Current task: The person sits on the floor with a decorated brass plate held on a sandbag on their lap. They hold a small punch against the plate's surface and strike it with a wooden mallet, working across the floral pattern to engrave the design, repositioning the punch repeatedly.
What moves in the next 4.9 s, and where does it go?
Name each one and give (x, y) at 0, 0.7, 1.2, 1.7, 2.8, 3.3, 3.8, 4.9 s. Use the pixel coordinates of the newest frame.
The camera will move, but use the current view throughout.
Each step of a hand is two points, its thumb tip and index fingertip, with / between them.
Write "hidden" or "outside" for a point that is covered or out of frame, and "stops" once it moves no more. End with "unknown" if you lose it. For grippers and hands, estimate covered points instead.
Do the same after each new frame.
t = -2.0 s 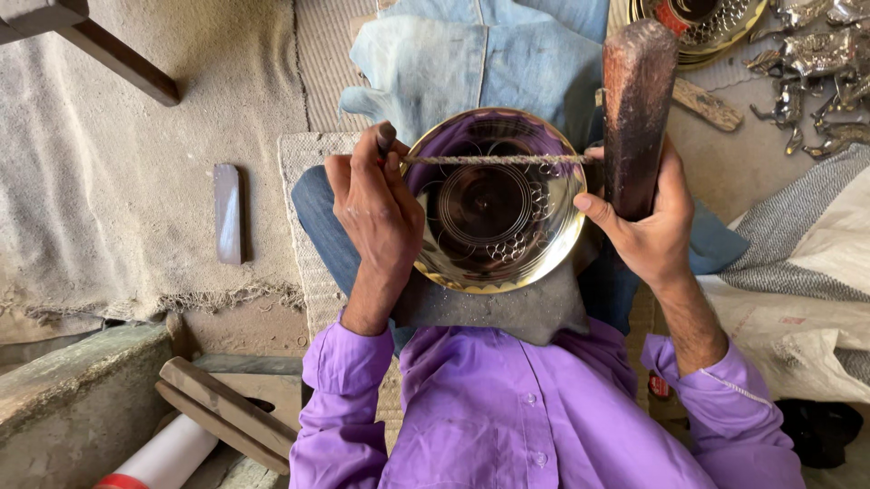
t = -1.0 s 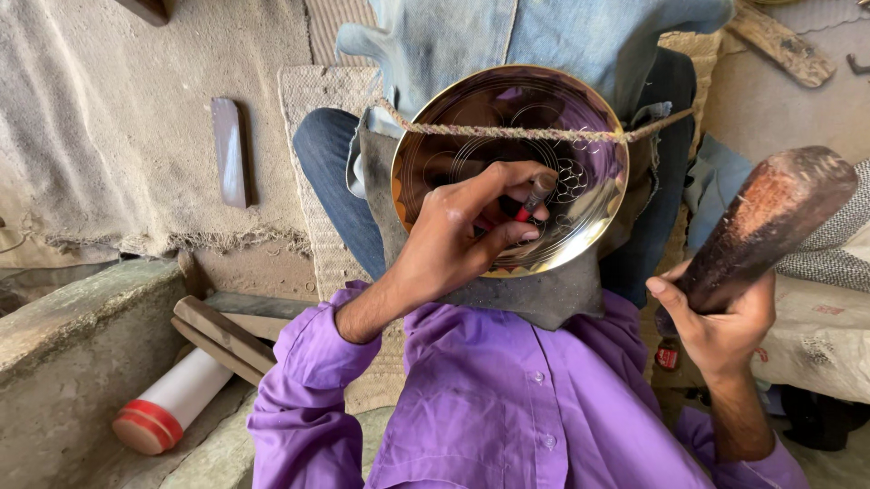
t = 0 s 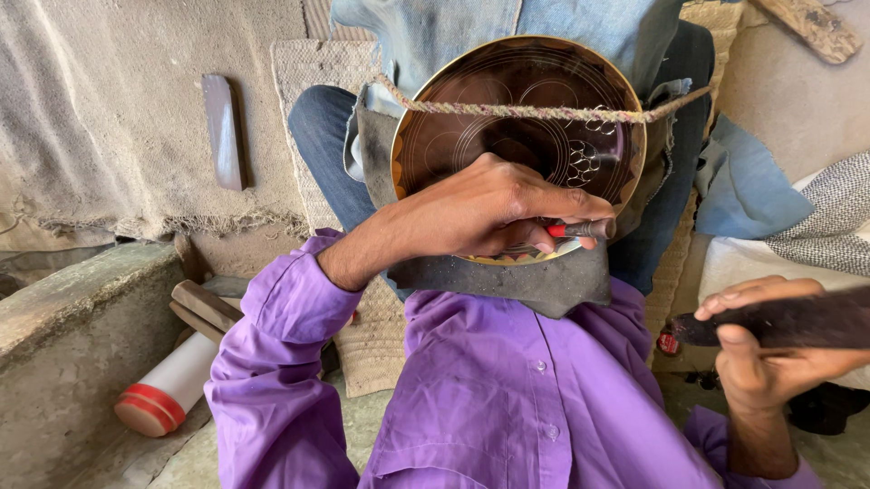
dark wooden mallet: (782, 322) (744, 209) (635, 189) (600, 144) (553, 144) (582, 102) (628, 83) (654, 214)
small metal punch with red band: (571, 230) (561, 220) (523, 200) (436, 206) (452, 202) (472, 190) (487, 190) (540, 206)
left hand: (550, 250)/(614, 204) (543, 243)/(595, 192) (517, 218)/(536, 160) (475, 210)/(434, 183) (472, 206)/(435, 185) (493, 203)/(467, 165) (498, 207)/(485, 166) (520, 224)/(569, 171)
right hand: (726, 320)/(855, 300) (681, 268)/(738, 213) (687, 241)/(665, 160) (653, 198)/(637, 112) (655, 166)/(562, 113) (668, 158)/(595, 90) (678, 166)/(633, 64) (697, 265)/(713, 214)

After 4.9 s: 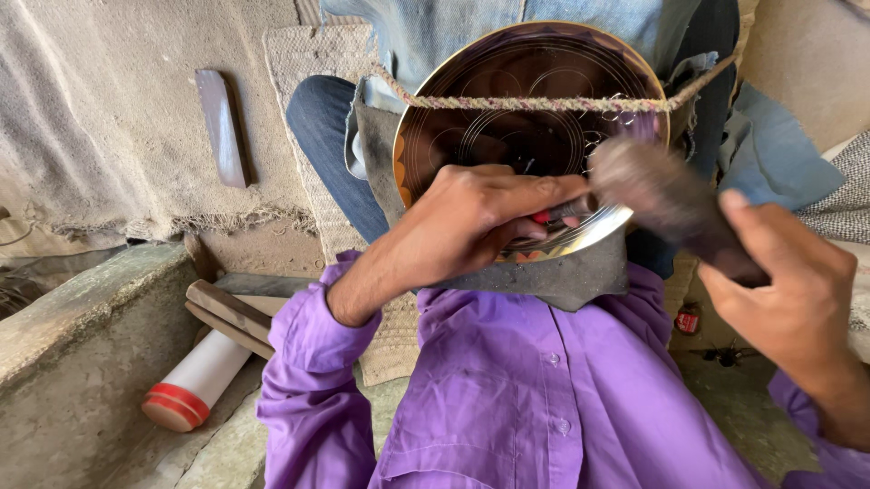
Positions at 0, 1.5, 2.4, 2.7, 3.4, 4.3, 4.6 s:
dark wooden mallet: (676, 208) (600, 163) (781, 187) (678, 229) (695, 259) (671, 122) (594, 165)
small metal punch with red band: (555, 212) (487, 214) (580, 217) (577, 229) (584, 245) (501, 193) (488, 209)
left hand: (533, 230)/(585, 175) (509, 210)/(464, 194) (551, 235)/(607, 185) (565, 241)/(621, 194) (539, 259)/(631, 228) (513, 207)/(510, 175) (497, 205)/(481, 183)
right hand: (722, 260)/(743, 209) (729, 165)/(627, 117) (717, 267)/(761, 209) (691, 280)/(742, 222) (705, 286)/(741, 267) (722, 202)/(724, 100) (711, 187)/(615, 132)

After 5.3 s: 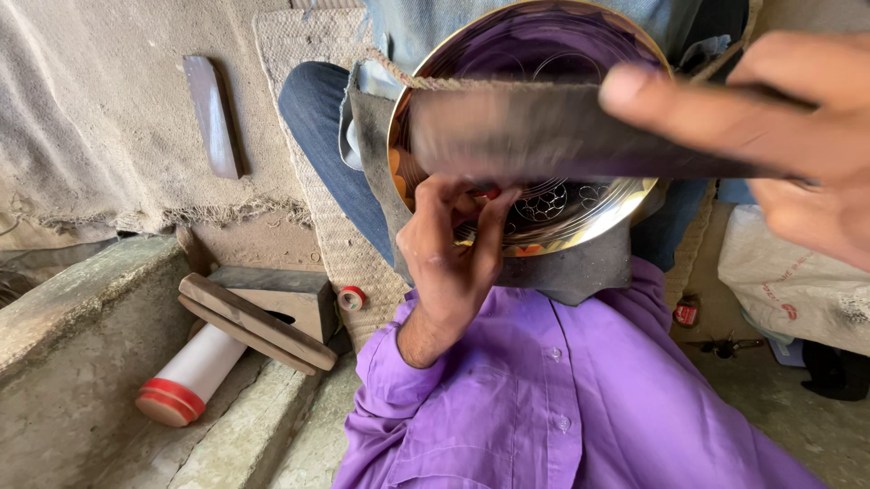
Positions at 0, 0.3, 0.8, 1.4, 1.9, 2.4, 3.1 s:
decorated brass plate: (537, 187) (537, 187) (537, 187) (537, 187) (524, 147) (503, 179) (493, 215)
dark wooden mallet: (585, 133) (632, 136) (752, 99) (743, 139) (786, 90) (689, 71) (742, 139)
small metal punch with red band: (488, 193) (510, 184) (539, 183) (485, 124) (454, 188) (380, 168) (369, 143)
left hand: (506, 192)/(470, 180) (522, 195)/(506, 156) (537, 202)/(547, 153) (500, 141)/(505, 104) (488, 188)/(460, 161) (385, 141)/(362, 120) (388, 141)/(363, 128)
right hand: (756, 141)/(648, 88) (777, 156)/(680, 90) (759, 182)/(766, 69) (635, 227)/(753, 142) (666, 163)/(804, 62) (631, 151)/(695, 26) (668, 169)/(742, 84)

